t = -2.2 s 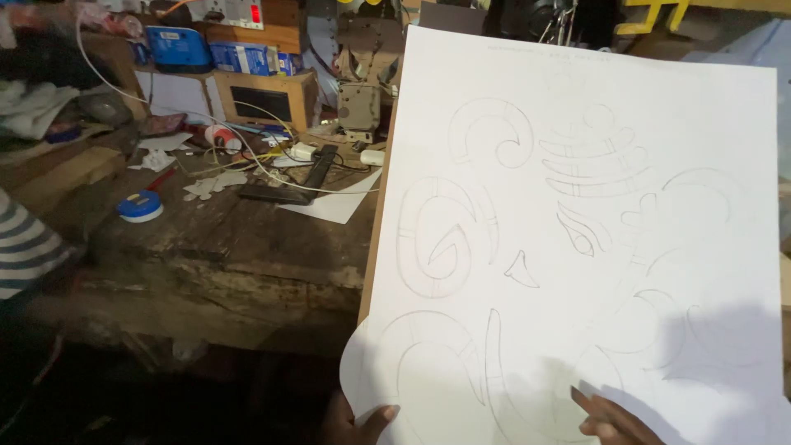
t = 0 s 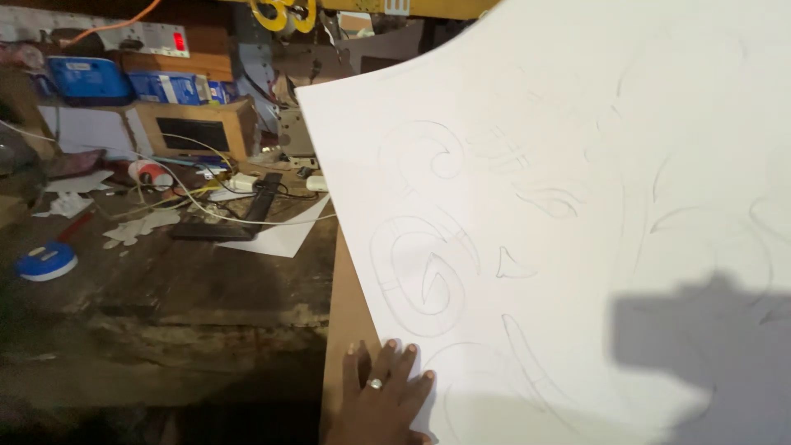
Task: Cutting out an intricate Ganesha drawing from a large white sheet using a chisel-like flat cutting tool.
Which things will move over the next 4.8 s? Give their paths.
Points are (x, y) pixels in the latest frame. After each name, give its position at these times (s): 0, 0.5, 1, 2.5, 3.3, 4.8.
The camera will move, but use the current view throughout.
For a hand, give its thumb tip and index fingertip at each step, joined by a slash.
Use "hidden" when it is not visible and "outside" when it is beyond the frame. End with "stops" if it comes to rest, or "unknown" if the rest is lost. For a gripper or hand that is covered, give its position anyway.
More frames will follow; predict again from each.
large white sheet with Ganesha drawing: (569, 241) (550, 237) (580, 234) (571, 246) (566, 244) (566, 239)
left hand: (436, 435)/(424, 373) outside/(503, 440) (508, 428)/(512, 353) (512, 422)/(520, 350) stops

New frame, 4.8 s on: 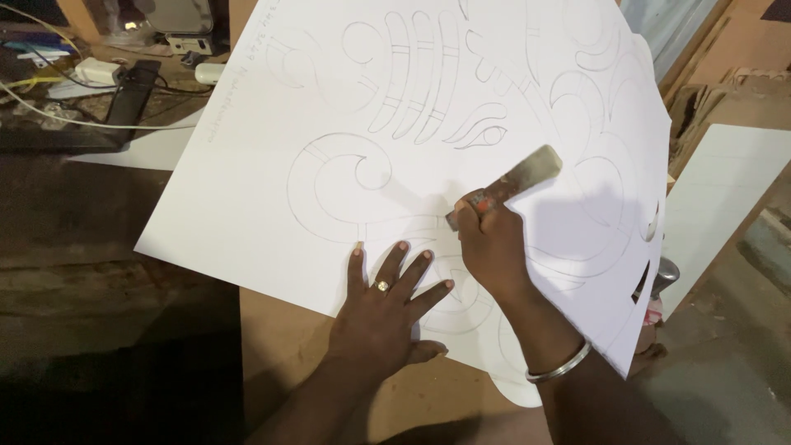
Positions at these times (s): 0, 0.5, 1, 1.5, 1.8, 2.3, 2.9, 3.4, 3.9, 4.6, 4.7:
large white sheet with Ganesha drawing: (507, 158) (505, 158) (507, 159) (504, 166) (500, 172) (476, 174) (475, 153) (477, 128) (448, 132) stops
flat metal chisel-like cutting tool: (504, 188) (499, 194) (521, 201) (556, 280) (504, 304) (454, 281) (444, 260) (464, 250) (456, 123) (436, 106) (435, 106)
left hand: (442, 355)/(451, 279) (441, 353)/(450, 277) (429, 347)/(438, 274) (364, 309)/(386, 221) (351, 279)/(377, 195) (214, 140)/(93, 83) (132, 45)/(82, 20) (376, 229)/(366, 171) (376, 223)/(362, 162) stops
right hand: (468, 207)/(459, 217) (459, 217)/(457, 223) (472, 216)/(465, 227) (521, 246)/(508, 230) (485, 279)/(479, 252) (430, 277)/(431, 251) (417, 253)/(420, 232) (430, 210)/(425, 193) (400, 142)/(402, 141) (391, 136)/(398, 140) (390, 136)/(398, 139)

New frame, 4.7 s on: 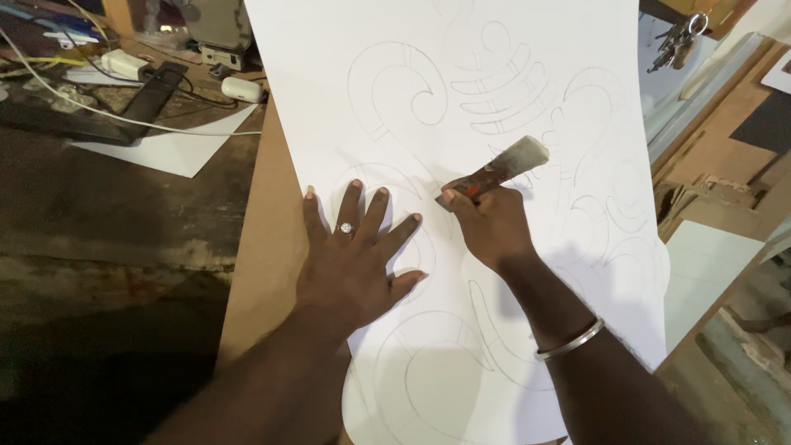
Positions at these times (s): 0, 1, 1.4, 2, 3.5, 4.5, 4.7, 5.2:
flat metal chisel-like cutting tool: (493, 173) (478, 154) (480, 155) (482, 163) (493, 182) (499, 194) (500, 193) (502, 161)
right hand: (446, 192)/(448, 196) (441, 190)/(444, 195) (443, 190)/(446, 197) (446, 197)/(451, 202) (452, 214)/(456, 221) (458, 222)/(459, 227) (464, 218)/(459, 225) (456, 182)/(451, 186)

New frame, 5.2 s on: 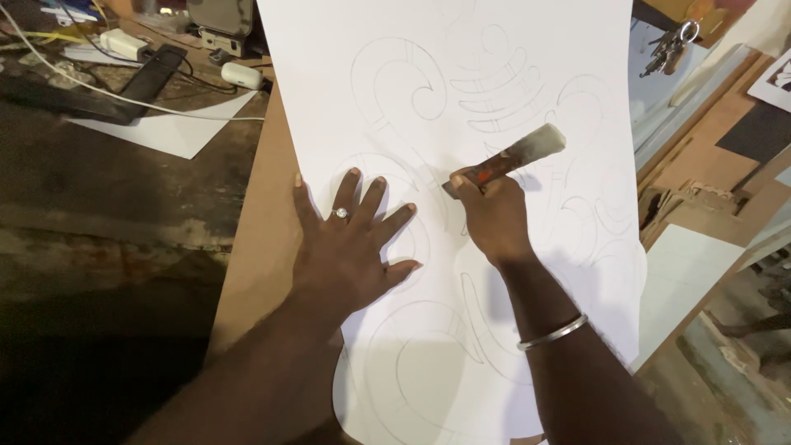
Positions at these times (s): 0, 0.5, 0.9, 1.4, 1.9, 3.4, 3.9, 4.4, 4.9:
flat metal chisel-like cutting tool: (506, 161) (503, 158) (501, 155) (491, 140) (494, 146) (501, 178) (505, 193) (507, 206) (522, 205)
right hand: (458, 179)/(453, 183) (457, 177)/(452, 181) (455, 177)/(449, 180) (450, 173)/(454, 180) (451, 180)/(456, 187) (458, 207)/(455, 212) (460, 217)/(458, 223) (460, 227)/(455, 232) (467, 214)/(459, 219)

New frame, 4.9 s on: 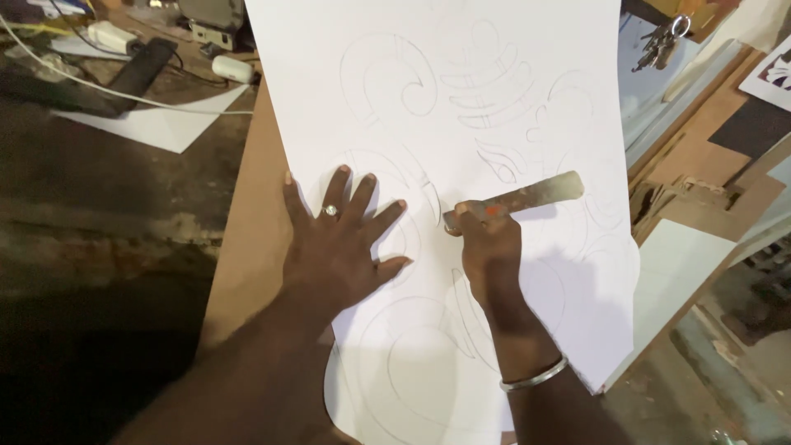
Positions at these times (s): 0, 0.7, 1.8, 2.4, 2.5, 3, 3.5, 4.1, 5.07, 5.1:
flat metal chisel-like cutting tool: (514, 201) (496, 266) (515, 269) (541, 218) (536, 207) (526, 191) (515, 175) (516, 183) (516, 206) (516, 206)
left hand: (405, 262)/(403, 199) (421, 231)/(423, 212) (387, 303)/(394, 277) (432, 274)/(432, 219) (433, 274)/(435, 215) (433, 272)/(433, 215) (434, 272)/(432, 215) stops
right hand: (460, 211)/(452, 216) (449, 235)/(446, 229) (470, 239)/(468, 227) (487, 216)/(480, 215) (487, 205)/(476, 209) (476, 198)/(470, 205) (472, 200)/(473, 217) (470, 206)/(464, 217) (467, 221)/(460, 231) (467, 222)/(460, 231)

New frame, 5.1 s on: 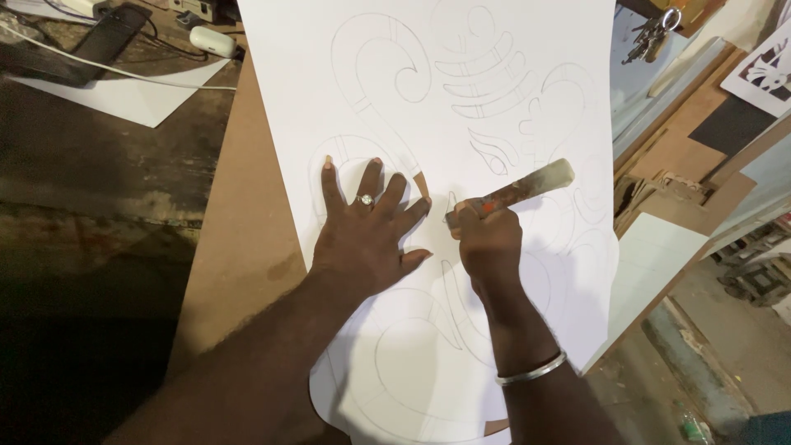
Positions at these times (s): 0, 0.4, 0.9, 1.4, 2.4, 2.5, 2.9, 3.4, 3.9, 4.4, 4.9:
flat metal chisel-like cutting tool: (510, 194) (509, 201) (517, 193) (504, 173) (489, 158) (490, 154) (496, 149) (504, 148) (508, 153) (510, 157) (506, 164)
right hand: (462, 208)/(454, 217) (458, 211)/(452, 217) (468, 195)/(462, 194) (461, 190)/(459, 190) (458, 186)/(460, 192) (457, 185)/(461, 190) (458, 182)/(463, 188) (461, 179)/(465, 189) (461, 184)/(465, 196) (465, 188)/(466, 195) (467, 194)/(475, 211)

